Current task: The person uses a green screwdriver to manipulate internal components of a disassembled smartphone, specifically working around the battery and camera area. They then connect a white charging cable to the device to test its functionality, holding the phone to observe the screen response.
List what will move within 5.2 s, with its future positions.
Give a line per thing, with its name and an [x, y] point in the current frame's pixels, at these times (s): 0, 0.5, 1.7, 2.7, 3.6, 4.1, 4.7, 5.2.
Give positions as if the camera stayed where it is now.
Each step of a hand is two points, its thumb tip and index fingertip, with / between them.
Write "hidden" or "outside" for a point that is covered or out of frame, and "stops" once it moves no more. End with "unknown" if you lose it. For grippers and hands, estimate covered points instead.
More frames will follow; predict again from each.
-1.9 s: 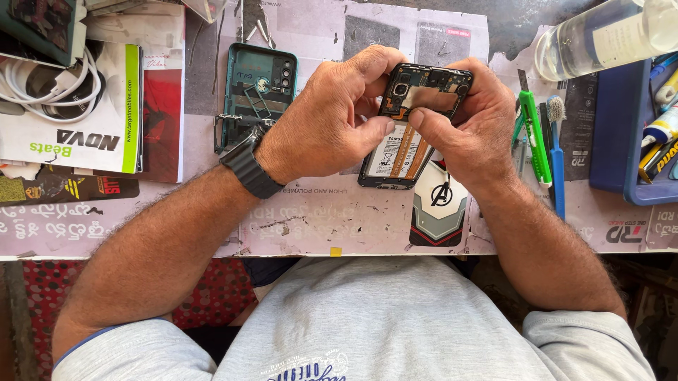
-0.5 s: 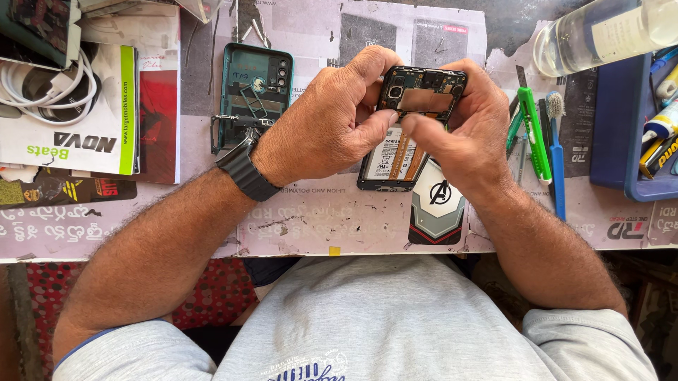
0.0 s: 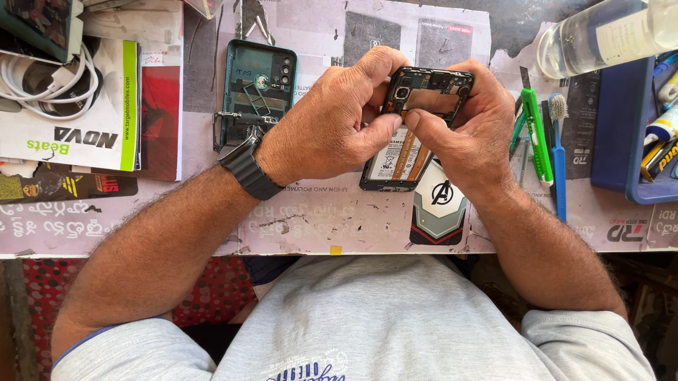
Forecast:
black smartphone with open back: [413, 129] [413, 130] [407, 127] [404, 111] [342, 71] [295, 53] [511, 193] [635, 233]
left hand: [390, 118]/[406, 77] [390, 118]/[407, 76] [388, 102]/[392, 82] [394, 79]/[395, 51] [359, 68]/[364, 56] [319, 38]/[319, 41] [526, 237]/[499, 173] [661, 277]/[611, 208]
right hand: [414, 114]/[431, 93] [412, 114]/[432, 94] [413, 114]/[426, 88] [418, 127]/[419, 85] [595, 259]/[590, 248] unknown

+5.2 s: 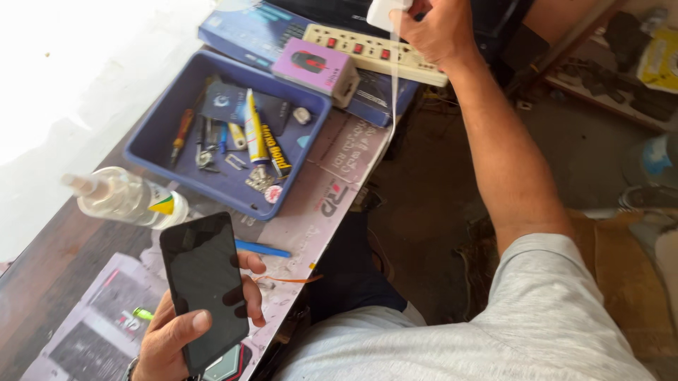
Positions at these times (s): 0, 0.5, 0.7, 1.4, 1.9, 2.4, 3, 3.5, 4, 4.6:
black smartphone with open back: [206, 288] [220, 271] [222, 258] [236, 217] [251, 237] [260, 269] [225, 375] outside outside [47, 378]
white charging cable: [394, 111] [398, 121] [390, 132] [397, 118] [408, 147] [392, 255] [392, 282] [308, 338] [238, 328] [139, 376]
white charger adapter: [387, 13] [406, 32] [393, 44] hidden hidden hidden [346, 228] [346, 228] hidden hidden
left hand: [200, 319]/[237, 250] [217, 293]/[258, 241] [221, 281]/[262, 233] [235, 245]/[282, 207] [251, 266]/[284, 226] [261, 313]/[296, 232] outside/[267, 299] outside/[283, 341] outside/[107, 333] outside/[15, 341]
right hand: [398, 12]/[400, 9] [413, 34]/[413, 27] [400, 43]/[402, 33] [426, 103]/[428, 105] [350, 225]/[345, 217] [423, 256]/[416, 264] [368, 366]/[350, 344] [204, 240]/[191, 238] [128, 290]/[124, 285] [134, 380]/[121, 371]

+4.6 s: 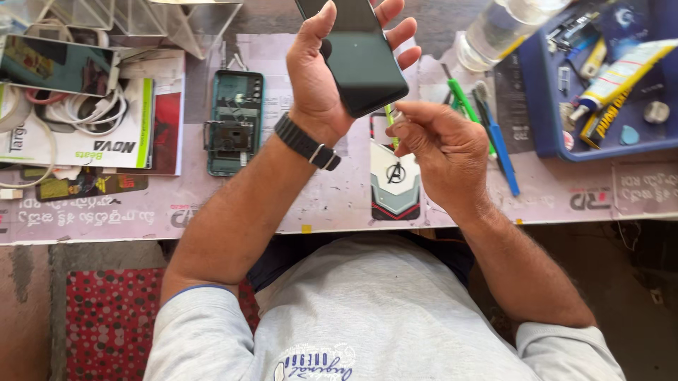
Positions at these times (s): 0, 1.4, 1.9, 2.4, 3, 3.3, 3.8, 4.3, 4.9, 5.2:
black smartphone with open back: [355, 48] [350, 48] [351, 50] [349, 55] [353, 55] [344, 64] [323, 82] [325, 87] [325, 73] [327, 72]
white charging cable: [400, 127] [388, 116] [389, 119] [399, 165] [405, 169] [398, 170] [384, 179] [382, 182] [391, 185] [391, 185]
left hand: [322, 6]/outside [324, 20]/outside [325, 22]/[370, 12] [320, 27]/[365, 10] [329, 30]/[371, 20] [324, 41]/[357, 29] [299, 54]/[336, 51] [304, 63]/[340, 57] [310, 59]/[338, 35] [310, 59]/[341, 38]
right hand: [398, 126]/[397, 108] [388, 124]/[394, 117] [384, 125]/[392, 117] [392, 123]/[382, 126] [396, 122]/[386, 129] [393, 124]/[382, 130] [377, 126]/[367, 140] [373, 133]/[366, 146] [383, 136]/[376, 146] [384, 135]/[376, 144]

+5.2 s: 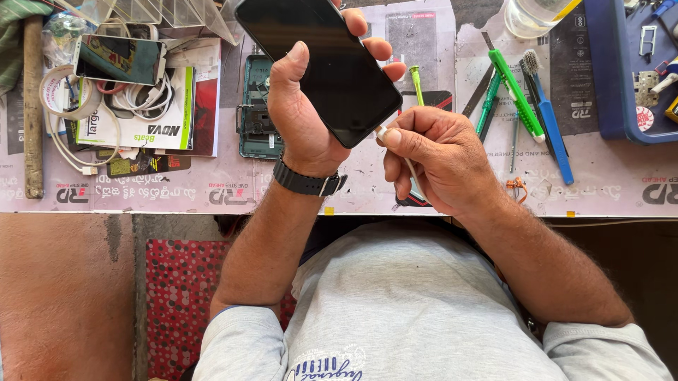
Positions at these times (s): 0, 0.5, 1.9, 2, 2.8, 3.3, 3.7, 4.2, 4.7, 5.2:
black smartphone with open back: [322, 61] [329, 66] [360, 28] [365, 33] [365, 34] [344, 101] [397, 77] [407, 4] [389, 24] [384, 18]
white charging cable: [414, 178] [418, 179] [443, 203] stops
left hand: [299, 50]/[338, 16] [306, 47]/[362, 41] outside outside [291, 3]/outside [322, 112]/[366, 87] [370, 83]/[407, 65] outside outside outside
right hand: [396, 132]/[388, 141] [401, 132]/[392, 136] outside/[396, 4] outside/[401, 7] [483, 2]/outside [418, 126]/[390, 81] [472, 115]/[441, 49] outside [511, 12]/outside [499, 13]/outside

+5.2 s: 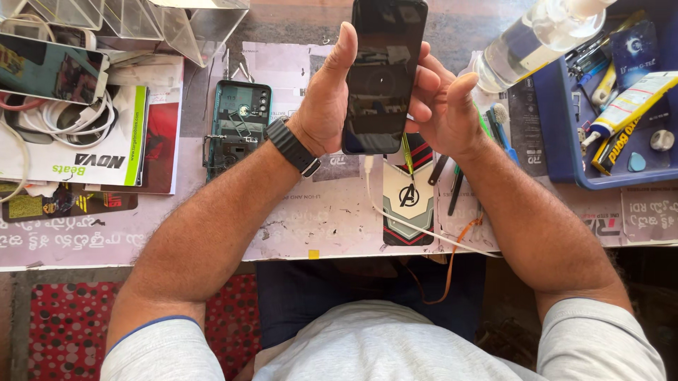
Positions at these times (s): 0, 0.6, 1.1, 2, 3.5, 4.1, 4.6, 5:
black smartphone with open back: [382, 74] [383, 80] [378, 79] [374, 81] [378, 84] [378, 87] stops
left hand: [334, 29]/[422, 47] [334, 27]/[422, 48] [332, 28]/[417, 46] [325, 28]/[415, 45] [341, 40]/[406, 50] [342, 45]/[409, 57] stops
right hand: [483, 82]/[392, 55] [444, 102]/[391, 49] [410, 120]/[387, 47] [492, 42]/[403, 23] [446, 50]/[394, 42] [448, 50]/[397, 47] [451, 51]/[396, 55] [454, 53]/[397, 53]

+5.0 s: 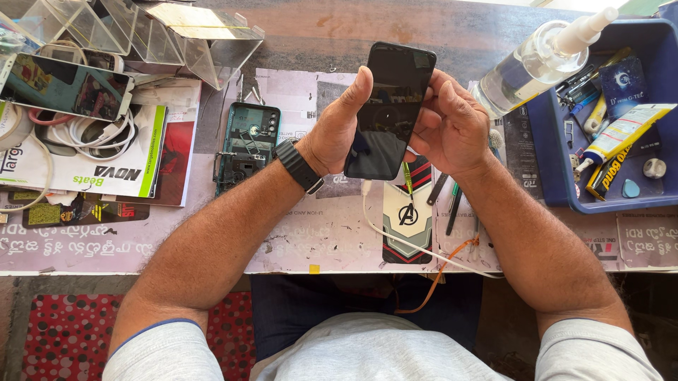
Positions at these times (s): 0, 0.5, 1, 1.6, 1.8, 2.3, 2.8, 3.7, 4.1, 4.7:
left hand: [360, 72]/[416, 86] [360, 74]/[419, 88] [359, 73]/[420, 86] [358, 78]/[420, 89] [358, 78]/[420, 91] [352, 80]/[421, 90] [352, 82]/[421, 96] [352, 86]/[421, 98] stops
right hand: [457, 82]/[405, 80] [456, 83]/[408, 86] [457, 85]/[411, 95] [455, 87]/[407, 92] [458, 88]/[407, 93] [462, 89]/[406, 91] [464, 88]/[407, 98] [469, 88]/[405, 96] stops

